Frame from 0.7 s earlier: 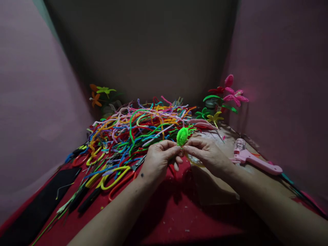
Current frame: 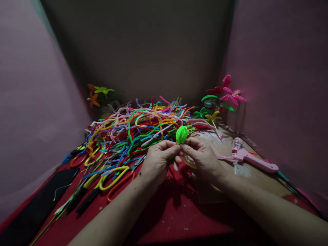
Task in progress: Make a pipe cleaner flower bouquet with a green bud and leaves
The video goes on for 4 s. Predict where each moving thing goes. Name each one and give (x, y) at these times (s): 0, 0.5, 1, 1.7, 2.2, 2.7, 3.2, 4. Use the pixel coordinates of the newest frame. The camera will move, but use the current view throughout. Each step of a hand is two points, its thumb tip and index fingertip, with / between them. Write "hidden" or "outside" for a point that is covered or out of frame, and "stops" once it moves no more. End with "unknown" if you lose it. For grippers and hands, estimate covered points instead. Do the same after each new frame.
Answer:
green pipe cleaner bud on a stem: (181, 137) (182, 141) (187, 145) (188, 140) (188, 140) (192, 146) (189, 140) (184, 138)
left hand: (182, 147)/(179, 149) (181, 147)/(178, 155) (184, 152)/(179, 160) (181, 156)/(186, 149) (180, 148)/(183, 149) (183, 153)/(180, 162) (180, 154)/(184, 146) (180, 147)/(180, 150)
right hand: (180, 145)/(182, 150) (180, 150)/(179, 150) (181, 152)/(181, 155) (182, 149)/(181, 143) (182, 151)/(178, 147) (186, 156)/(182, 154) (182, 150)/(181, 144) (183, 149)/(180, 147)

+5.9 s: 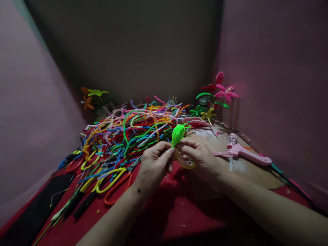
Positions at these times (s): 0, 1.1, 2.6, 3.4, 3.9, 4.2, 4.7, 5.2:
green pipe cleaner bud on a stem: (177, 137) (180, 137) (179, 136) (182, 135) (180, 135) (182, 136) (183, 136) (186, 135)
left hand: (175, 150)/(176, 155) (174, 153)/(178, 147) (177, 149)/(177, 153) (176, 152)/(180, 150) (178, 147)/(178, 153) (179, 148)/(180, 157) (176, 149)/(178, 152) (183, 148)/(181, 154)
right hand: (177, 149)/(175, 148) (177, 147)/(177, 148) (180, 147)/(180, 153) (180, 144)/(179, 147) (180, 145)/(179, 149) (181, 146)/(178, 146) (181, 146)/(179, 146) (183, 145)/(179, 145)

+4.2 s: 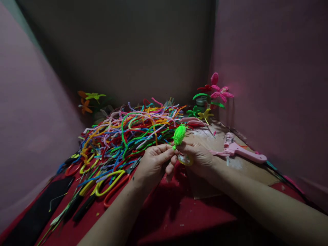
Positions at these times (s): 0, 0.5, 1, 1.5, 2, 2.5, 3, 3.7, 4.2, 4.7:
green pipe cleaner bud on a stem: (179, 137) (180, 137) (182, 135) (181, 136) (181, 138) (183, 136) (181, 136) (184, 133) (186, 134) (176, 131)
small roll of clear tape: (184, 158) (185, 157) (187, 158) (190, 159) (189, 163) (189, 161) (187, 159) (188, 158) (185, 159) hidden
left hand: (176, 149)/(177, 157) (173, 150)/(175, 152) (179, 148)/(178, 154) (182, 151)/(182, 155) (179, 151)/(178, 158) (183, 153)/(182, 159) (178, 151)/(177, 156) (179, 153)/(179, 150) (178, 152)/(178, 154) (170, 146)/(172, 152)
right hand: (178, 147)/(175, 147) (178, 147)/(176, 147) (180, 145)/(176, 146) (180, 146)/(178, 148) (179, 148)/(178, 149) (181, 148)/(179, 148) (178, 149)/(173, 147) (180, 146)/(179, 146) (179, 148)/(174, 145) (172, 142)/(169, 144)

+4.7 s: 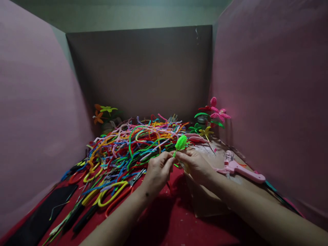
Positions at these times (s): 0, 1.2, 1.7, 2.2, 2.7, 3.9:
green pipe cleaner bud on a stem: (180, 145) (186, 148) (189, 146) (185, 148) (185, 151) (183, 150)
left hand: (174, 158)/(176, 164) (182, 166)/(184, 163) (169, 179)/(176, 182) (134, 198)/(139, 193) (174, 167)/(176, 168) (179, 165)/(179, 174)
right hand: (176, 155)/(173, 157) (182, 156)/(180, 154) (185, 153)/(182, 151) (182, 157)/(177, 155) (179, 161)/(176, 160) (178, 164)/(177, 161)

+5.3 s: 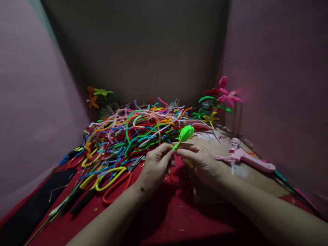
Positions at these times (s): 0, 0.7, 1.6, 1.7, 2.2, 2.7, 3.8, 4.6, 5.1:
left hand: (177, 150)/(177, 157) (180, 154)/(181, 157) (182, 158)/(183, 160) (180, 157)/(181, 158) (178, 153)/(180, 162) (178, 153)/(178, 162) (179, 154)/(180, 161) (178, 152)/(180, 160) (179, 153)/(180, 164)

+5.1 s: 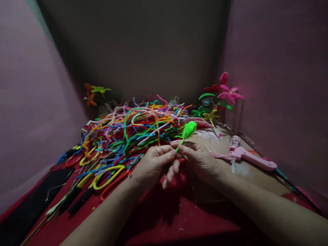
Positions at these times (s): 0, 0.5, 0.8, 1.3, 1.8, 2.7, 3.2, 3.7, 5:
left hand: (178, 152)/(179, 162) (179, 151)/(177, 157) (177, 150)/(175, 157) (176, 151)/(176, 157) (177, 150)/(177, 157) (174, 149)/(174, 155) (176, 150)/(180, 158) (175, 158)/(178, 154) (175, 150)/(178, 156)
right hand: (180, 148)/(174, 147) (179, 147)/(172, 144) (178, 148)/(171, 145) (178, 151)/(175, 150) (179, 149)/(176, 150) (179, 149)/(177, 152) (178, 151)/(177, 154) (179, 149)/(176, 149) (179, 148)/(173, 147)

